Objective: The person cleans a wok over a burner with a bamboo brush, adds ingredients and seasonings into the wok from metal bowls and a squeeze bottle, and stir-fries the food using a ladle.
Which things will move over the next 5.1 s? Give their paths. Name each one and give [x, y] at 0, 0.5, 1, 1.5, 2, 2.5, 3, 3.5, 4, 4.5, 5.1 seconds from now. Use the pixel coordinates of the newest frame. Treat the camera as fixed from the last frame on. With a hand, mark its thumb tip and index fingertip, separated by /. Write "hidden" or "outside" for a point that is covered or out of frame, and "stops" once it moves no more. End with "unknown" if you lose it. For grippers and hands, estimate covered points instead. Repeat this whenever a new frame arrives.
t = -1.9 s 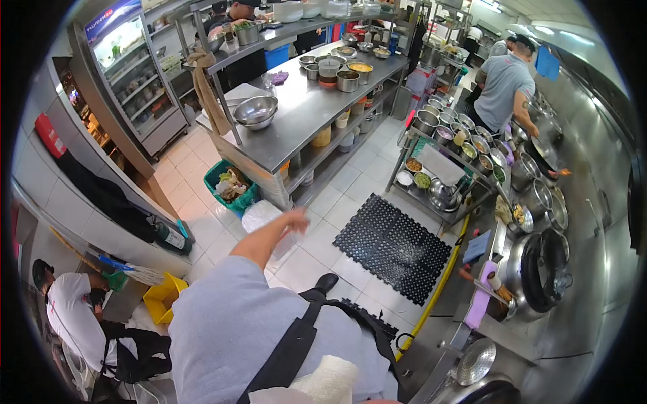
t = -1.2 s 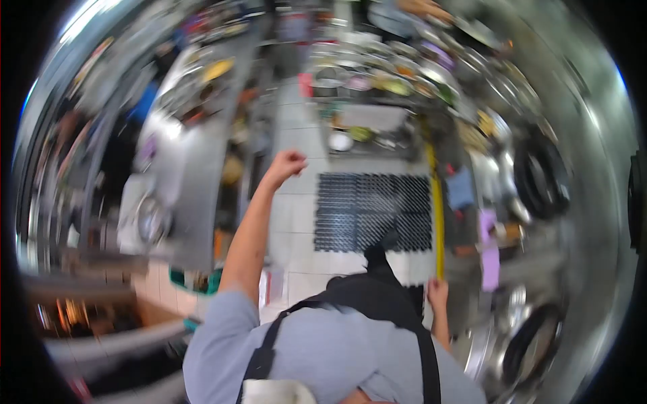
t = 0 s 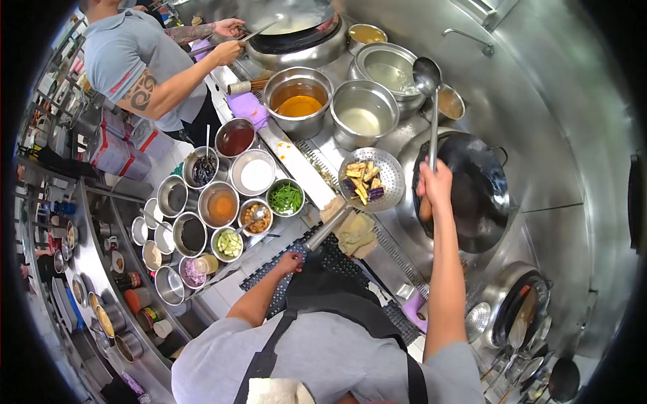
long steel ladle with wooden handle: [434, 126] [434, 114] [492, 216] [466, 107] [436, 85] [428, 97] [320, 181] [362, 200] [466, 307] [455, 308] [455, 308]
bamboo wok brush: [443, 287] [443, 287] [443, 287] [443, 287] [443, 287] [443, 287] [443, 287] [443, 287] [443, 287] [444, 285] [474, 176]
left hand: [302, 259]/[303, 259] [280, 282]/[277, 285] [295, 261]/[297, 261] [279, 278]/[281, 282] [275, 274]/[277, 278] [271, 265]/[272, 271] [276, 266]/[279, 272] [280, 277]/[281, 282] [303, 284]/[302, 285] [315, 270]/[315, 271] [287, 270]/[289, 271]
right hand: [422, 164]/[423, 165] [451, 133]/[435, 125] [493, 248]/[486, 239] [467, 145]/[466, 143] [449, 88]/[436, 89] [441, 115]/[429, 112] [364, 235]/[342, 220] [381, 277]/[381, 251] [434, 333]/[446, 328] [425, 302]/[444, 297] [474, 206]/[482, 190]

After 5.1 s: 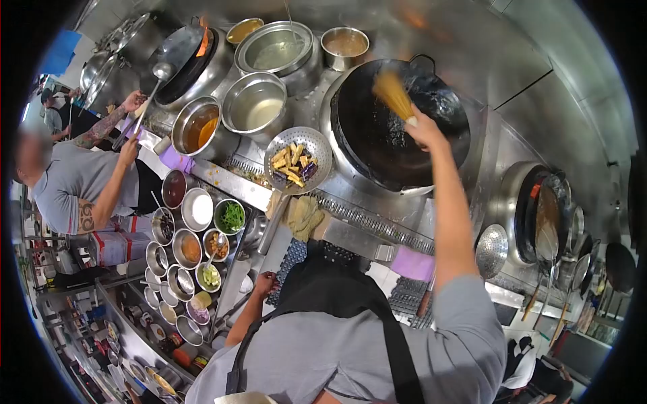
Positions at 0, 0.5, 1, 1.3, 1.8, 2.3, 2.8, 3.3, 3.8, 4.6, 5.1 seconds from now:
bamboo wok brush: [397, 100] [401, 104] [368, 109] [374, 130] [389, 144] [393, 149] [380, 136] [484, 206] [451, 259] [474, 204] [483, 192]
black wok: [403, 121] [403, 121] [403, 121] [403, 121] [403, 121] [403, 121] [403, 121] [398, 128] [392, 132] [418, 152] [384, 145]
left hand: [274, 275]/[276, 275] [277, 277]/[277, 278] [276, 269]/[278, 270] [276, 281]/[277, 281] [275, 268]/[277, 267] [277, 286]/[275, 288] [381, 208]/[385, 207] [352, 152]/[347, 163] [342, 135]/[329, 153] [385, 201]/[373, 211] [327, 161]/[317, 182]
right hand: [408, 133]/[412, 110] [405, 133]/[411, 114] [381, 136]/[387, 111] [388, 162]/[390, 132] [406, 173]/[405, 147] [413, 181]/[409, 152] [397, 169]/[394, 154] [470, 241]/[496, 221] [446, 290]/[459, 270] [453, 216]/[472, 205] [469, 211]/[483, 194]

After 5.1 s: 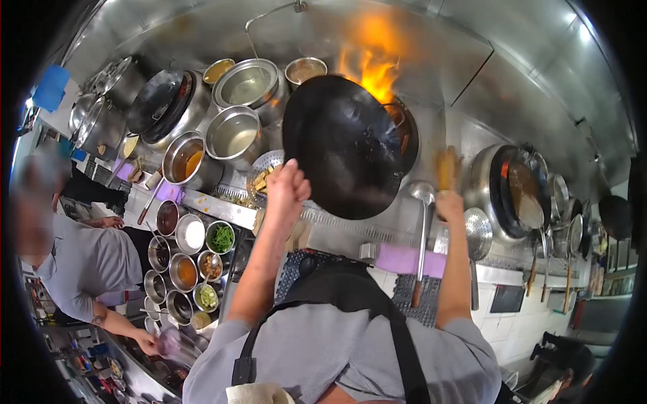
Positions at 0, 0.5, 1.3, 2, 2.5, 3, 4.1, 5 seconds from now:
long steel ladle with wooden handle: [424, 237] [424, 237] [424, 237] [424, 237] [424, 237] [424, 237] [414, 189] [185, 178]
bamboo wok brush: [447, 175] [395, 147] [348, 121] [414, 108] [417, 105] [460, 120] [388, 242] [388, 242]
black wok: [343, 146] [366, 131] [369, 130] [364, 132] [368, 129] stops
left hand: [293, 160]/[287, 178] [338, 175]/[337, 176] [367, 186]/[358, 188] [352, 204]/[360, 181] [348, 202]/[357, 182] [346, 207]/[356, 182] [281, 312]/[279, 308] [283, 302]/[282, 301]
right hand: [437, 195]/[448, 178] [416, 156]/[406, 139] [357, 146]/[360, 127] [410, 134]/[414, 116] [413, 131]/[417, 121] [445, 146]/[460, 131] [400, 248]/[402, 245] [205, 184]/[208, 186]

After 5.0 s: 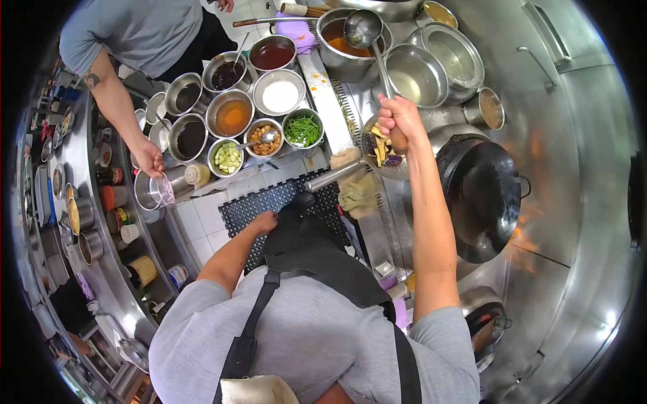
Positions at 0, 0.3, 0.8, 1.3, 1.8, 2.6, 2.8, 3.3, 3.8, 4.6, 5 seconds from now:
long steel ladle with wooden handle: [382, 73] [440, 136] [485, 261] [463, 271] [410, 313] stops
small steel bowl of meat and aromatics: hidden hidden hidden hidden [66, 248] [66, 248] [66, 248] [66, 250] [89, 273] [104, 299] [93, 262]
left hand: [275, 222]/[274, 219] [311, 229]/[313, 224] [344, 278]/[359, 272] [322, 267]/[327, 262] [187, 248]/[188, 246] [120, 303]/[120, 301] [100, 300]/[99, 298] [71, 264]/[65, 255] [82, 274]/[81, 271] [112, 309]/[112, 312] [99, 279]/[97, 274]
right hand: [382, 98]/[378, 100] [449, 189]/[432, 166] [455, 285]/[458, 273] [439, 297]/[451, 287] [365, 271]/[373, 256] [257, 249]/[258, 246] [250, 251]/[251, 249] [227, 254]/[226, 251] [199, 266]/[202, 261] [247, 268]/[249, 261] [300, 292]/[303, 292]

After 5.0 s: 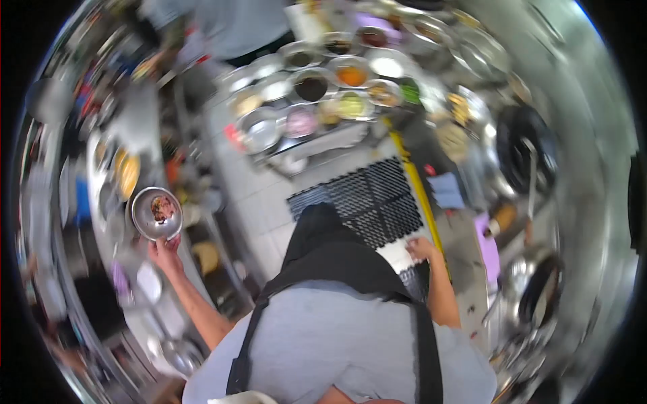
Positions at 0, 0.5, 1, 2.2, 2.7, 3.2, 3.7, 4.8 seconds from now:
long steel ladle with wooden handle: [532, 192] [549, 165] [557, 178] [557, 179] [541, 168] [542, 163] [553, 168] [555, 176]
small steel bowl of meat and aromatics: [157, 213] [438, 117] [544, 130] [484, 122] [479, 121] [465, 108] stops
left hand: [161, 236]/[158, 231] [423, 116]/[424, 114] [532, 124]/[531, 122] [481, 129]/[478, 126] [473, 124]/[471, 123] [455, 108]/[452, 106] [457, 111]/[455, 111] [415, 219]/[415, 214]
right hand: [407, 247]/[409, 248] [531, 197]/[537, 195] [531, 201]/[529, 198] [537, 211]/[543, 203] [526, 204]/[532, 193] [528, 194]/[534, 187] [534, 191]/[534, 193] [535, 194]/[536, 193]

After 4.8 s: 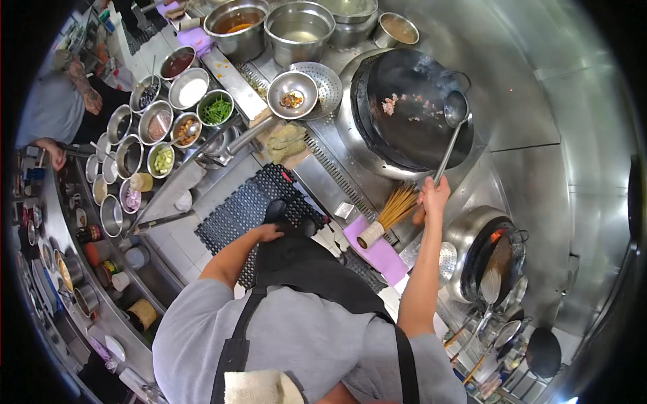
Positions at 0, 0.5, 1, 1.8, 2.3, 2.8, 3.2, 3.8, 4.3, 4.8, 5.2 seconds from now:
long steel ladle with wooden handle: [448, 151] [439, 159] [441, 161] [448, 162] [433, 146] [420, 155] [411, 158] [437, 155] [412, 156] [423, 154] [430, 152]
left hand: [283, 237]/[286, 228] [238, 241]/[241, 242] [241, 222]/[242, 223] [245, 215]/[242, 212] [247, 208]/[245, 208] [242, 214]/[239, 215] [252, 208]/[252, 207] [246, 208]/[243, 210] stops
right hand: [427, 177]/[429, 174] [422, 180]/[422, 178] [426, 185]/[427, 184] [425, 186]/[429, 180] [417, 174]/[421, 163] [410, 201]/[427, 181] [399, 207]/[412, 188] [423, 185]/[423, 182] [404, 204]/[409, 185] [409, 194]/[408, 192] [414, 178]/[416, 176]

